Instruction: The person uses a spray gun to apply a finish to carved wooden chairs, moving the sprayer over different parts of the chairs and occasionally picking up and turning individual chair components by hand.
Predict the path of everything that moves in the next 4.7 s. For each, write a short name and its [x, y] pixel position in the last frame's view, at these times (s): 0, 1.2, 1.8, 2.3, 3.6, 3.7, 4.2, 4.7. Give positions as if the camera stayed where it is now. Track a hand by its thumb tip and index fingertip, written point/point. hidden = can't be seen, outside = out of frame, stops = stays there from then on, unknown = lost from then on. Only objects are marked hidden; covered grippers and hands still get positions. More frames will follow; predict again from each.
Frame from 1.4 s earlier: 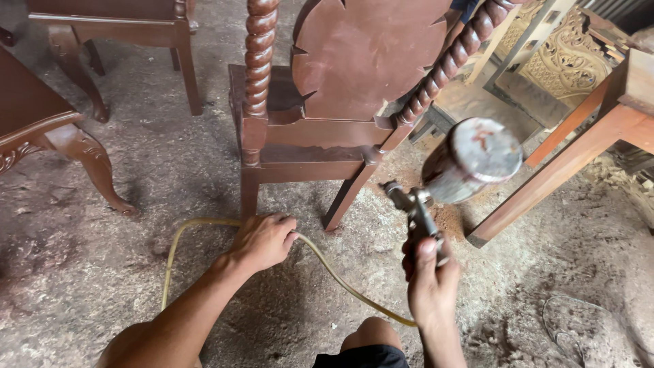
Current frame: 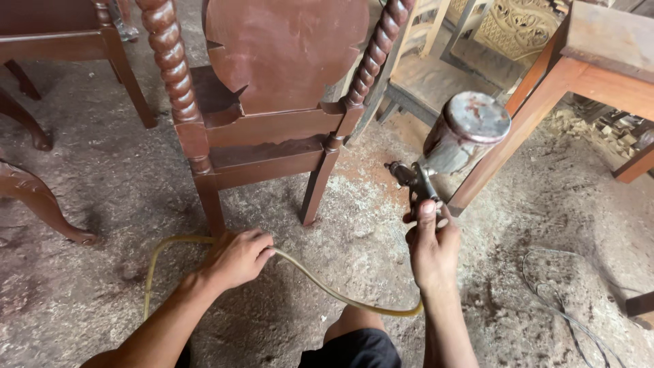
metal spray gun with paint cup: [447, 155] [555, 106] [338, 192] [314, 189] [294, 177] [292, 179] [305, 150] [295, 133]
yellow air hose: [281, 254] [279, 239] [268, 249] [250, 248] [198, 266] [180, 284] [79, 258] outside
left hand: [271, 250]/[265, 252] [269, 240]/[265, 236] [261, 246]/[253, 247] [242, 246]/[234, 250] [189, 270]/[183, 269] [168, 285]/[159, 285] [35, 274]/[39, 259] outside
right hand: [427, 199]/[417, 200] [521, 202]/[473, 171] [341, 259]/[336, 255] [313, 261]/[308, 248] [266, 232]/[284, 222] [260, 225]/[282, 224] [262, 196]/[273, 211] [245, 164]/[261, 186]

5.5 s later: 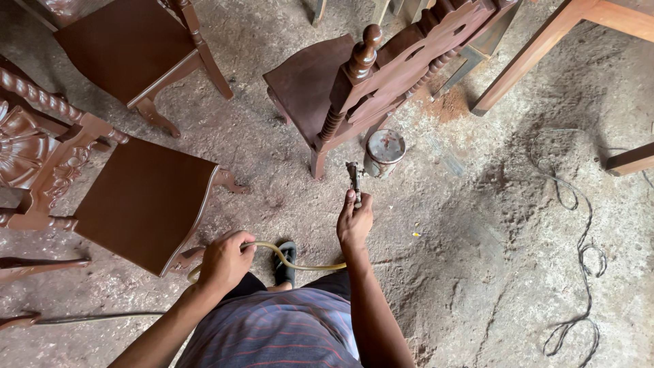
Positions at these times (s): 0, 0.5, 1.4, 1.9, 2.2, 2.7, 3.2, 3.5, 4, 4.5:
metal spray gun with paint cup: [375, 163] [365, 183] [408, 243] [388, 205] [428, 218] [414, 168] [475, 149] [533, 125] [521, 105] [582, 4]
yellow air hose: [264, 243] [262, 244] [280, 237] [276, 240] [278, 229] [318, 230] [330, 231] [336, 228] [349, 226] [362, 231]
left hand: [254, 245]/[251, 239] [254, 245]/[253, 238] [270, 241]/[267, 234] [268, 241]/[267, 233] [267, 234]/[267, 224] [311, 234]/[309, 225] [324, 236]/[320, 226] [329, 235]/[325, 224] [342, 231]/[338, 220] [353, 238]/[349, 225]
right hand: [350, 190]/[356, 200] [345, 215]/[350, 220] [362, 300]/[379, 265] [360, 269]/[380, 256] [387, 278]/[402, 248] [414, 228]/[406, 208] [478, 220]/[443, 201] [518, 196]/[482, 179] [519, 183]/[482, 178] [605, 54]/[538, 91]

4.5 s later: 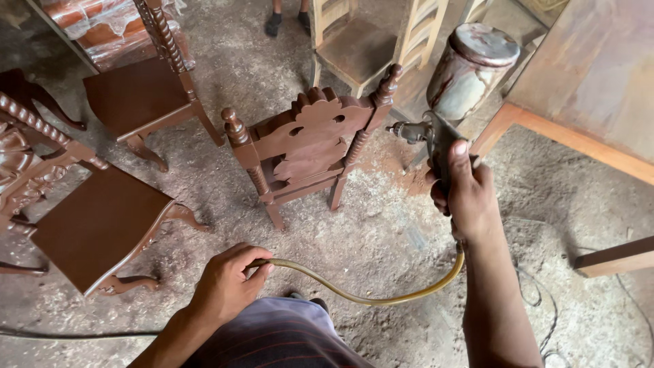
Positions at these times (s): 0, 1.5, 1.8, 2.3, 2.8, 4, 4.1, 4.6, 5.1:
metal spray gun with paint cup: [453, 102] [433, 184] [371, 192] [418, 213] [439, 190] [460, 139] [444, 146] [406, 164] [390, 178]
yellow air hose: [280, 263] [269, 258] [267, 258] [269, 260] [308, 239] [323, 238] stops
left hand: [270, 267]/[269, 254] [260, 262]/[259, 250] [259, 260]/[259, 248] [259, 256]/[260, 242] [298, 242]/[297, 230] [314, 244]/[308, 236] stops
right hand: [464, 142]/[433, 163] [409, 227]/[403, 225] [365, 246]/[362, 247] [393, 251]/[387, 247] [425, 235]/[412, 237] [479, 187]/[447, 196] [456, 184]/[433, 201] [409, 184]/[398, 203] [390, 191]/[383, 210]

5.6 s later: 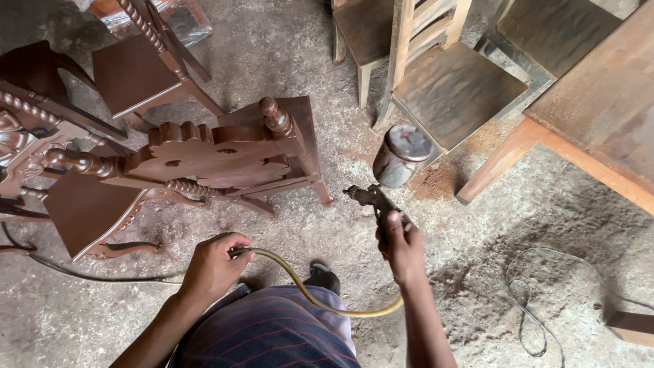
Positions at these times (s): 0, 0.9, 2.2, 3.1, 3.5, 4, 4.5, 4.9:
metal spray gun with paint cup: [391, 172] [420, 143] [161, 202] [204, 241] [365, 348] outside [287, 286] [304, 301]
yellow air hose: [260, 250] [265, 249] [213, 267] [277, 231] stops
brown carved chair with twisted posts: [233, 159] [233, 159] [233, 159] [233, 159] [233, 159] [233, 159] [231, 145] [280, 149]
left hand: [252, 255]/[249, 243] [248, 257]/[247, 246] [136, 293]/[135, 283] [127, 263]/[134, 258] [145, 182]/[160, 182] [241, 114]/[253, 124] [268, 113]/[281, 134] [346, 121]/[357, 141]
right hand: [395, 214]/[383, 235] [420, 237]/[402, 221] [145, 306]/[193, 277] [186, 328]/[214, 290] outside/[351, 355] outside [219, 317]/[238, 307] [242, 319]/[257, 311]

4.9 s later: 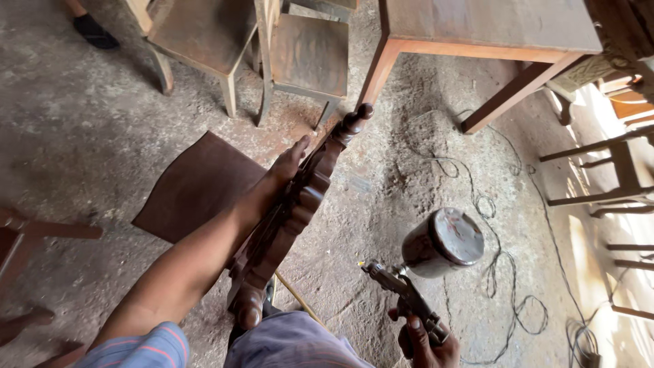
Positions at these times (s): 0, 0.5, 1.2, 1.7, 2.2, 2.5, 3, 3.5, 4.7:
metal spray gun with paint cup: [426, 259] [433, 271] [409, 311] [560, 339] [544, 328] [453, 326] [343, 311] [315, 355] [327, 290]
yellow air hose: [291, 291] [291, 291] [291, 291] [282, 323] outside outside [271, 361] [263, 347] [260, 334]
brown carved chair with twisted posts: [255, 204] [236, 181] [265, 167] [253, 229] stops
left hand: [304, 135]/[306, 149] [259, 84]/[269, 102] [277, 81]/[282, 81] [296, 322]/[304, 315] outside outside outside outside/[248, 358] [262, 244]/[253, 239]
right hand: [412, 315]/[401, 307] [411, 323]/[402, 322] outside/[384, 357] outside/[513, 355] outside/[508, 357] outside/[432, 367] [329, 349]/[328, 337] outside/[301, 358] [319, 324]/[321, 316]

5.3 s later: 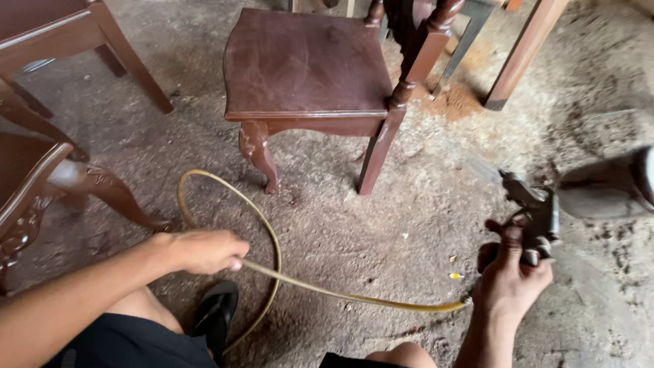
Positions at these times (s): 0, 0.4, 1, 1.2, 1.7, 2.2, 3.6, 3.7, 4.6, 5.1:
metal spray gun with paint cup: [572, 199] [349, 196] [336, 202] [341, 206] [333, 207] [340, 210] [317, 214] [315, 215] [339, 188] [346, 184]
yellow air hose: [255, 267] [264, 264] [250, 265] [249, 268] [251, 267] [247, 266] [263, 282] [264, 282] [247, 273] [249, 272]
left hand: [238, 273]/[228, 268] [247, 256]/[246, 260] [239, 249]/[244, 253] [241, 250]/[246, 253] [250, 254]/[250, 253] [251, 253]/[250, 251] [270, 273]/[270, 267] [270, 274]/[270, 267] [233, 262]/[236, 263] [229, 262]/[229, 268]
right hand: [511, 224]/[510, 220] [336, 244]/[335, 236] [322, 254]/[329, 241] [322, 259]/[329, 243] [317, 257]/[327, 245] [324, 264]/[331, 247] [314, 246]/[325, 245] [312, 248]/[323, 247] [345, 221]/[327, 239] [351, 218]/[329, 231]

